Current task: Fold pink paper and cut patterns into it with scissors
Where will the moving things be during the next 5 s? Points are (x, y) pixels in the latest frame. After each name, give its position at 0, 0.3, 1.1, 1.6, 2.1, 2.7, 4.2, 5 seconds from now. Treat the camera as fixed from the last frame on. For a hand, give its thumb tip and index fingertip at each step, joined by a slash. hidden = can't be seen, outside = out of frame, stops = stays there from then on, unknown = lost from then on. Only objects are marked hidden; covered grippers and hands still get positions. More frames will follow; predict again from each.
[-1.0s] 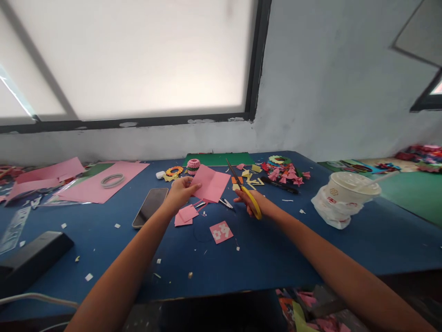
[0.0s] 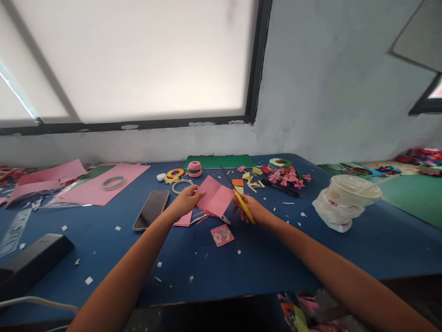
plain pink paper sheet: (215, 196) (218, 189) (202, 171) (225, 191) (223, 193) (221, 221) (195, 179) (204, 183)
red and yellow handled scissors: (235, 192) (246, 183) (246, 191) (262, 183) (263, 182) (251, 190) (237, 198) (240, 200)
left hand: (208, 194)/(203, 196) (211, 189)/(204, 191) (197, 177)/(192, 176) (224, 197)/(221, 191) (229, 201)/(229, 194) (226, 214)/(227, 213) (196, 175)/(194, 172) (205, 181)/(203, 182)
right hand: (230, 197)/(233, 202) (241, 189)/(244, 196) (240, 198)/(244, 202) (239, 193)/(249, 194) (241, 194)/(251, 195) (237, 211)/(246, 206) (233, 208)/(241, 210) (234, 206)/(240, 210)

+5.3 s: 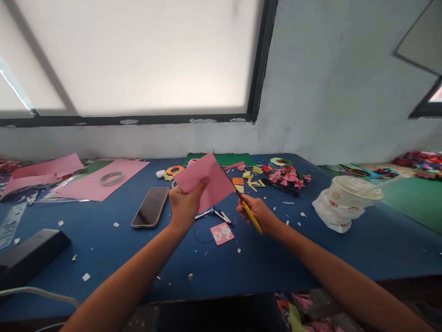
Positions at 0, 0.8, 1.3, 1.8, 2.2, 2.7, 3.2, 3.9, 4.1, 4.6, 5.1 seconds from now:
plain pink paper sheet: (207, 181) (207, 180) (205, 181) (204, 179) (208, 183) (219, 193) (220, 196) (216, 192) (217, 191) (226, 201) (230, 205)
red and yellow handled scissors: (241, 198) (248, 190) (247, 203) (250, 205) stops
small pink square with white flowers: (222, 233) (222, 233) (222, 233) (218, 234) (217, 234) (218, 236) (221, 232) (225, 243) (225, 241) (234, 191) (228, 195)
left hand: (207, 180)/(205, 179) (208, 179)/(205, 175) (207, 178)/(204, 176) (206, 178)/(203, 176) (212, 181)/(208, 178) (221, 190)/(216, 189) (222, 191)/(219, 191) (218, 187)/(215, 189) (214, 183)/(213, 195) (225, 193)/(225, 201) (231, 199)/(232, 207)
right hand: (234, 206)/(240, 208) (240, 196)/(243, 202) (250, 208)/(253, 204) (220, 242)/(209, 226) (220, 240)/(209, 227) (218, 240)/(209, 232) (224, 246)/(215, 221) (225, 236)/(218, 230) (230, 236)/(225, 237) (237, 198)/(241, 199) (230, 201)/(233, 207)

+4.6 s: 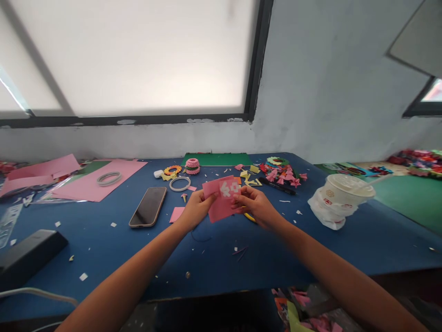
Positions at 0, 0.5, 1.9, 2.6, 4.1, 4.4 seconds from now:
plain pink paper sheet: (222, 200) (226, 204) (236, 222) (242, 222) (233, 232) (226, 234)
small pink square with white flowers: (230, 190) (224, 194) (231, 205) (233, 206) (226, 222) (225, 220)
left hand: (221, 192)/(221, 200) (227, 197)/(228, 205) (227, 201)/(229, 216) (227, 199)/(234, 202) (221, 224)/(224, 225) (215, 226)/(223, 228)
right hand: (232, 197)/(237, 198) (226, 200)/(230, 206) (238, 198)/(236, 201) (240, 197)/(238, 200) (231, 223)/(227, 225) (234, 233)/(232, 236)

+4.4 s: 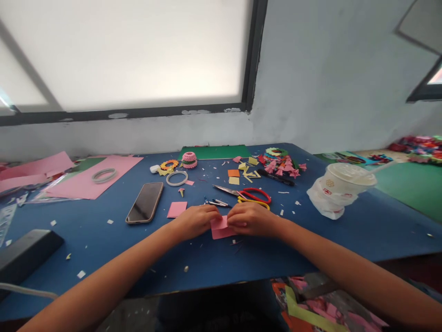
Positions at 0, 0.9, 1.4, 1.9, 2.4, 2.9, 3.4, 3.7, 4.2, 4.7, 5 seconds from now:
plain pink paper sheet: (223, 228) (228, 222) (229, 220) (229, 223) (229, 223) (229, 224) (229, 225) (229, 224) (232, 221) stops
left hand: (211, 220)/(220, 222) (215, 214)/(217, 204) (214, 217)/(217, 204) (215, 215)/(216, 203) (214, 210)/(217, 205) (214, 210)/(217, 205) (214, 216)/(217, 205) (215, 215)/(217, 206) (217, 213)/(218, 203) (216, 206)/(218, 205) (215, 202)/(218, 205)
right hand: (230, 227)/(229, 229) (227, 204)/(225, 206) (227, 205)/(224, 205) (227, 204)/(224, 205) (227, 206)/(223, 205) (227, 208)/(225, 206) (228, 208)/(225, 207) (228, 208)/(225, 207) (227, 204)/(228, 205) stops

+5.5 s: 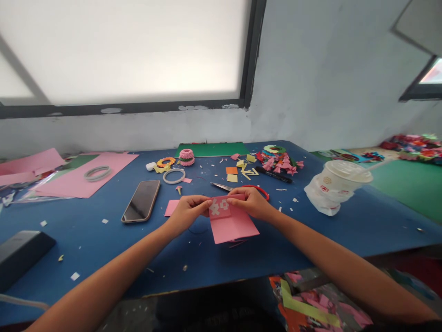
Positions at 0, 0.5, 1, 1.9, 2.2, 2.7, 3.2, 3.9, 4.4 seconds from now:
plain pink paper sheet: (232, 220) (231, 228) (230, 230) (213, 177) (194, 163) (170, 160) (176, 166) (173, 166) (176, 167)
red and yellow handled scissors: (231, 189) (231, 189) (231, 189) (243, 196) (236, 191) (230, 194) (226, 201) (226, 205) (225, 207)
small pink square with white flowers: (220, 208) (215, 223) (214, 227) (200, 189) (188, 184) (172, 183) (178, 185) stops
left hand: (214, 202)/(216, 205) (218, 213)/(218, 217) (219, 220)/(219, 225) (215, 192)/(212, 200) (202, 180)/(199, 189) (183, 175)/(183, 181) (186, 177)/(187, 181) (185, 177)/(186, 183) (187, 178)/(189, 180)
right hand: (227, 201)/(227, 201) (222, 213)/(219, 206) (224, 223)/(220, 216) (244, 201)/(244, 195) (240, 197)/(243, 191) (228, 205)/(232, 206) (227, 212)/(234, 215) (228, 213)/(240, 218) (227, 216)/(240, 220)

